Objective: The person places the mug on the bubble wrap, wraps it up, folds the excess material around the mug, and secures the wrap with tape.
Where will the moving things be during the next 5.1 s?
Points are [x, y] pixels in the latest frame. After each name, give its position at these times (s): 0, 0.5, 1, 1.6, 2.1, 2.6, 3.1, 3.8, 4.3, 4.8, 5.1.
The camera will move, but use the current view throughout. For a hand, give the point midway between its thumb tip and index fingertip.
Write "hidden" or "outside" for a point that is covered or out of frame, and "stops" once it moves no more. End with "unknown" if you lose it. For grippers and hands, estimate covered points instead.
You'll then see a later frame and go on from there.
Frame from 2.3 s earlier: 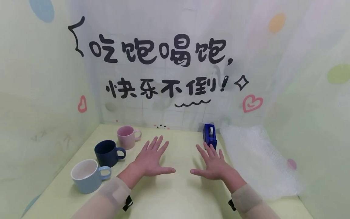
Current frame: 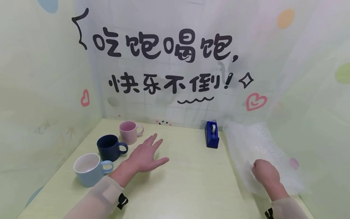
light blue mug: [90, 170] [90, 170] [90, 170] [90, 170] [90, 170] [90, 170] [90, 170] [91, 169] [90, 169] [89, 170] [91, 160]
bubble wrap sheet: [261, 156] [254, 147] [206, 141] [178, 165] [179, 167] stops
left hand: [160, 149] [159, 146] [152, 130] [157, 165] [155, 167] [155, 166] [140, 143] [86, 155] [87, 165] [86, 166] [88, 155]
right hand: [249, 167] [238, 158] [211, 164] [194, 177] [196, 172] stops

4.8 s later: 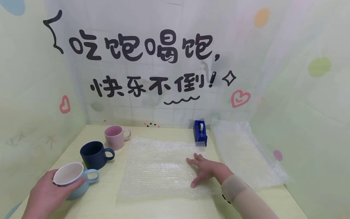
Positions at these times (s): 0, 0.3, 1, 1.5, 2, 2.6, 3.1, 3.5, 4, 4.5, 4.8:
light blue mug: [72, 180] [73, 170] [154, 141] [171, 148] [174, 152] [173, 155] stops
bubble wrap sheet: [164, 168] [164, 168] [164, 168] [164, 168] [164, 168] [164, 168] [164, 168] [164, 168] [164, 174] [160, 175] [158, 176]
left hand: [68, 176] [70, 164] [150, 137] [166, 144] [169, 148] [170, 153] [170, 155] stops

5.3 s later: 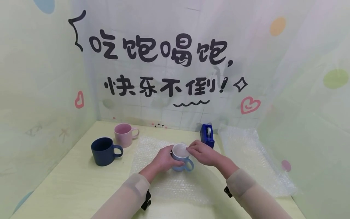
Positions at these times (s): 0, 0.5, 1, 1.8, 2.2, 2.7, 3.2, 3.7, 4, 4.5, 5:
left hand: [177, 157] [177, 157] [177, 157] [139, 141] [143, 142] [164, 140] [173, 147] [169, 155] stops

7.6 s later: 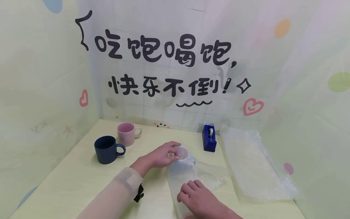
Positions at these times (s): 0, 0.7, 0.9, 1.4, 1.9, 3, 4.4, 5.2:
bubble wrap sheet: [186, 175] [179, 164] [178, 163] [180, 161] [178, 162] [180, 160] [179, 169] [179, 170]
left hand: [172, 159] [172, 158] [169, 160] [173, 147] [173, 157] [176, 161] [169, 152] [174, 154]
right hand: [175, 209] [174, 155] [174, 150] [182, 150] [177, 160] [176, 161] [179, 161] [179, 160]

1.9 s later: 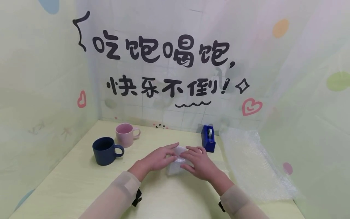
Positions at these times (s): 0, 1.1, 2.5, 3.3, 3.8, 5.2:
bubble wrap sheet: [177, 163] [179, 161] [178, 170] [178, 171] [178, 172] [178, 163]
right hand: [176, 161] [175, 162] [178, 162] [178, 161] [175, 198] [179, 150]

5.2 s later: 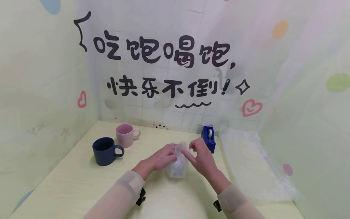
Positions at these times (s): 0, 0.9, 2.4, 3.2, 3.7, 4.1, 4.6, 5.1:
right hand: [179, 151] [176, 162] [189, 141] [207, 140] [207, 139] unknown

